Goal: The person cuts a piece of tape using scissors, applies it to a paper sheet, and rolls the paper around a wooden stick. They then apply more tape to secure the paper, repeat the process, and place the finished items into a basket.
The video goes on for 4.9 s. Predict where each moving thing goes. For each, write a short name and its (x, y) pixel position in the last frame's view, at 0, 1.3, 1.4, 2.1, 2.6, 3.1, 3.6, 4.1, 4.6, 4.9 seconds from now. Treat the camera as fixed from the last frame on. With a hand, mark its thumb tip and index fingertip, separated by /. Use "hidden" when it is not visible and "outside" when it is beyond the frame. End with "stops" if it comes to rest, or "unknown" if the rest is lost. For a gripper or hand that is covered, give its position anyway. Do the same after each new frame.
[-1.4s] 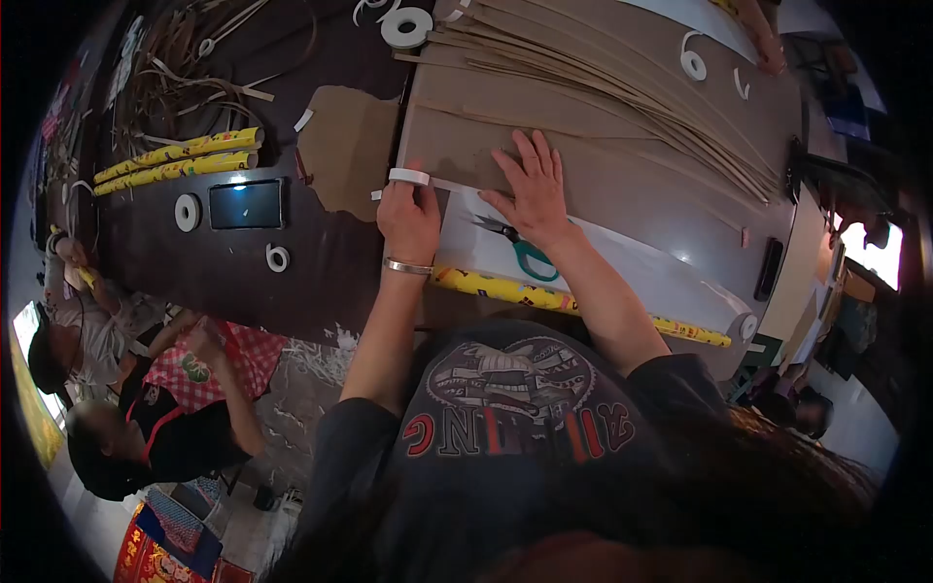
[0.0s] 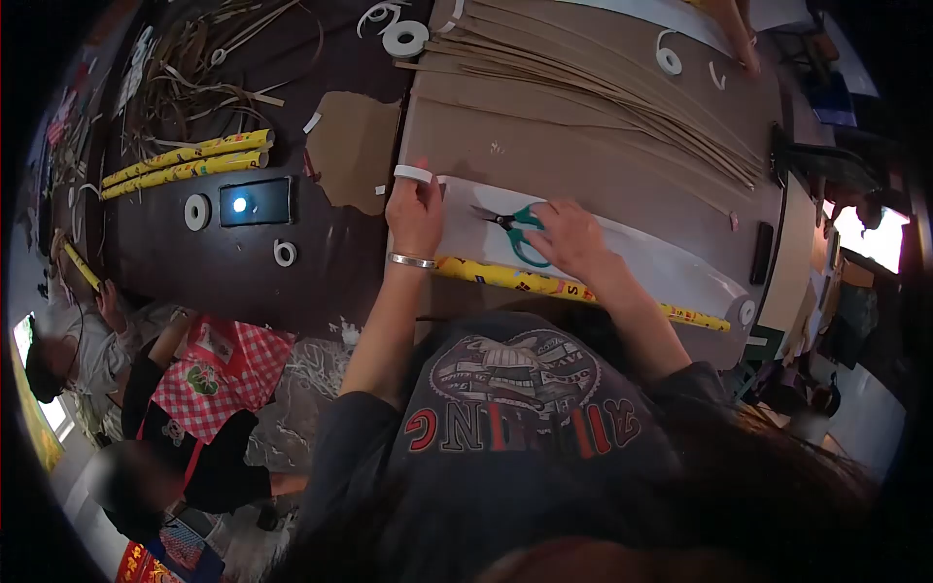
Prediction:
teal-handled scissors: (515, 226) (532, 206) (525, 226) (534, 293) (524, 284) (520, 280) (520, 280) (521, 280) (526, 278) (524, 272)
small white tape roll: (413, 173) (426, 233) (447, 261) (459, 312) (464, 312) (466, 311) (466, 310) (466, 309) (465, 307) (438, 294)
rolled yellow patterned paper sheet with white back: (583, 280) (568, 267) (568, 269) (577, 244) (567, 237) (563, 234) (559, 233) (553, 233) (547, 233) (531, 234)
left hand: (433, 179)/(426, 161) (445, 231)/(445, 215) (458, 256)/(463, 240) (471, 308)/(479, 301) stops
right hand: (531, 239)/(533, 208) (555, 227)/(545, 183) (547, 250)/(541, 204) (531, 327)/(545, 288) (527, 317)/(544, 278) (526, 313)/(541, 275) (527, 311)/(544, 274) (529, 309)/(542, 272) (534, 304)/(545, 270) (534, 301)/(537, 262)

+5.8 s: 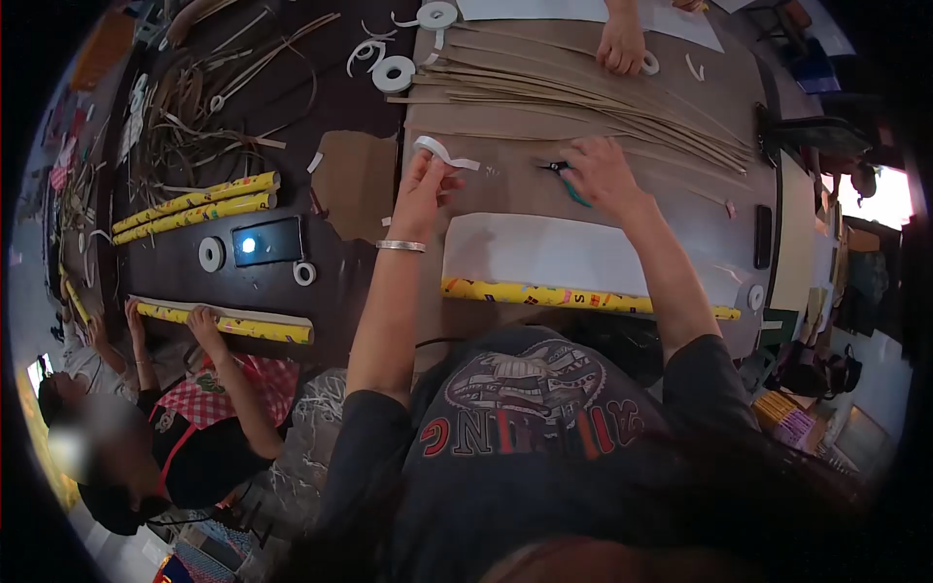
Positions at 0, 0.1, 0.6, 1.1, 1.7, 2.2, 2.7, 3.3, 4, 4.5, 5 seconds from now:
small white tape roll: (432, 147) (446, 145) (457, 158) (486, 132) (455, 167) stops
rolled yellow patterned paper sheet with white back: (583, 268) (583, 268) (583, 268) (583, 268) (626, 278) (666, 278) (716, 280) (713, 273) (738, 279) (740, 262) (740, 262)
left hand: (437, 156)/(446, 149) (451, 157)/(459, 148) (472, 178)/(478, 146) (415, 165)/(420, 150) (511, 297)/(521, 275) (490, 271)/(502, 250) (569, 259)/(571, 240) (630, 248)/(637, 225) (712, 266)/(715, 261) (731, 250)/(731, 244) (731, 250)/(728, 244)
right hand: (565, 174)/(562, 153) (512, 162)/(512, 151) (476, 179)/(470, 163) (489, 149)/(495, 137) (509, 204)/(508, 187) (663, 294)/(671, 282) (696, 285)/(707, 265) (693, 286)/(704, 267) (714, 279)/(723, 264) stops

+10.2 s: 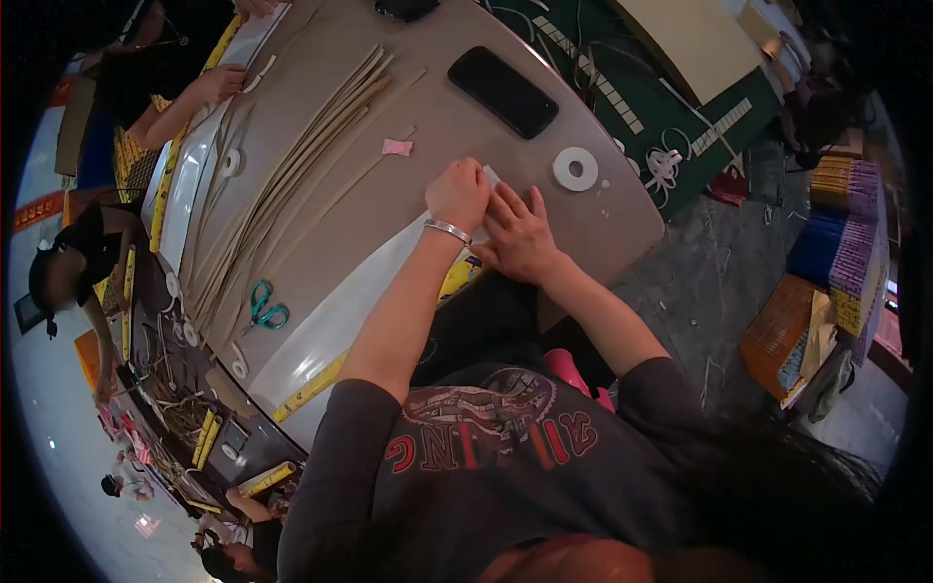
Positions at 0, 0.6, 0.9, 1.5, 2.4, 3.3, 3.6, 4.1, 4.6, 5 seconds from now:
long thin brown strip: (293, 252) (293, 252) (293, 252) (293, 252) (293, 252) (293, 252) (291, 231) (286, 231) (293, 234) (148, 312)
white tape backing strip: (488, 173) (450, 196) (368, 261) (336, 292) (283, 347) hidden hidden hidden hidden hidden
left hand: (479, 170)/(475, 172) (441, 201)/(437, 202) (367, 268)/(364, 268) (342, 299)/(335, 296) (280, 351)/(280, 352) (299, 272)/(296, 269) (338, 192)/(334, 188) (320, 188)/(317, 184) (339, 194)/(337, 195) (59, 272)/(59, 268)
right hand: (477, 248)/(477, 202) (478, 249)/(483, 213) (480, 246)/(483, 213) (487, 239)/(489, 206) stops

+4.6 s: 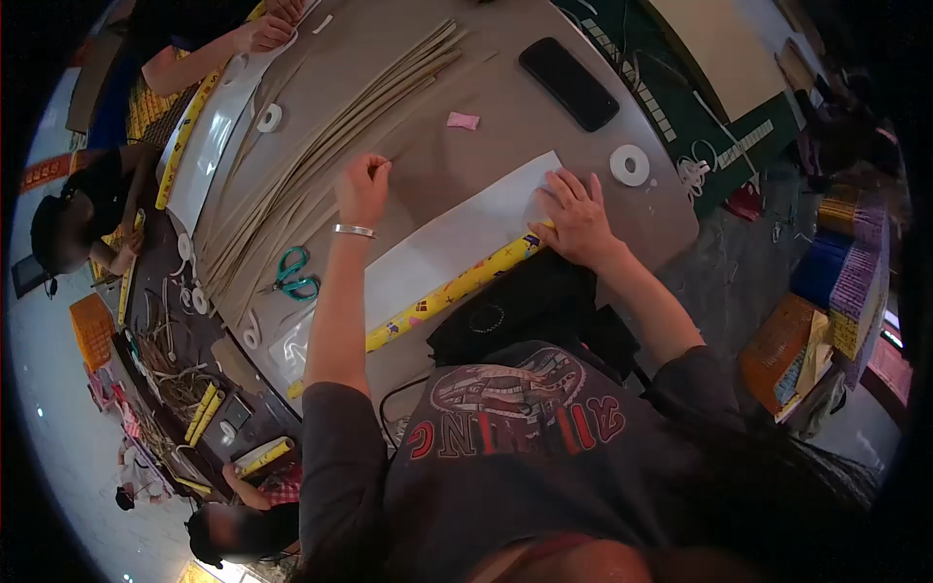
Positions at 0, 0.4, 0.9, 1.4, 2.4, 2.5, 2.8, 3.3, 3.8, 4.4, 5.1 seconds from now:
long thin brown strip: (328, 201) (161, 270) (384, 287) (391, 268) (451, 233) stops
left hand: (386, 164)/(382, 165) (65, 213)/(65, 210) (461, 263)/(466, 257) (454, 246)/(453, 242) (445, 237)/(441, 243) (443, 235)/(440, 242) (440, 231)/(437, 239) stops
right hand: (538, 226)/(544, 194) (536, 226)/(541, 193) (536, 229)/(542, 195) (560, 227)/(546, 215) (570, 171)/(572, 170) (570, 170)/(571, 170) (567, 164)/(571, 165) stops

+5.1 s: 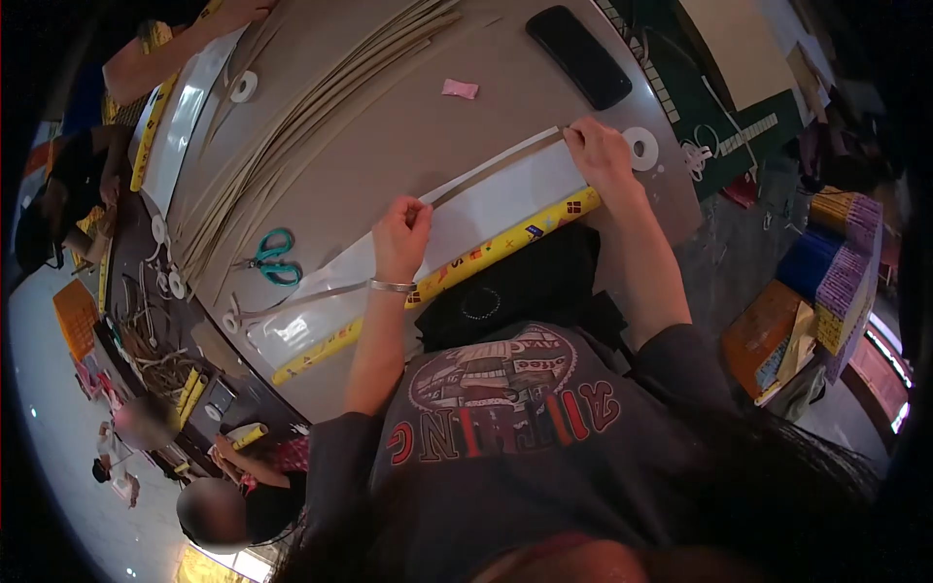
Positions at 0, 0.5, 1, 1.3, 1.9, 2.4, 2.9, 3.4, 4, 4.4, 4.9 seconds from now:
long thin brown strip: (434, 204) (391, 232) (376, 241) (373, 242) (373, 242) (359, 248) (343, 261) (344, 259) (342, 258) (330, 271) (338, 263)
white tape backing strip: hidden (318, 265) (263, 296) (253, 300) (251, 301) (247, 308) (234, 349) (223, 351) (218, 371) (192, 406) (192, 406)
left hand: (426, 208)/(421, 212) (373, 242)/(369, 246) (338, 265)/(333, 268) (336, 264)/(332, 268) (337, 263)/(331, 268) (340, 255)/(335, 260) (336, 274)/(329, 273) (306, 259)/(307, 265) (235, 344)/(240, 346) (298, 305)/(290, 300) (318, 296)/(316, 293)
right hand: (567, 131)/(575, 132) (567, 131)/(574, 133) (572, 129)/(576, 129) (572, 128)/(578, 127) (569, 129)/(577, 127) (391, 287)/(375, 259) (374, 296)/(362, 267) (382, 291)/(367, 268) stops

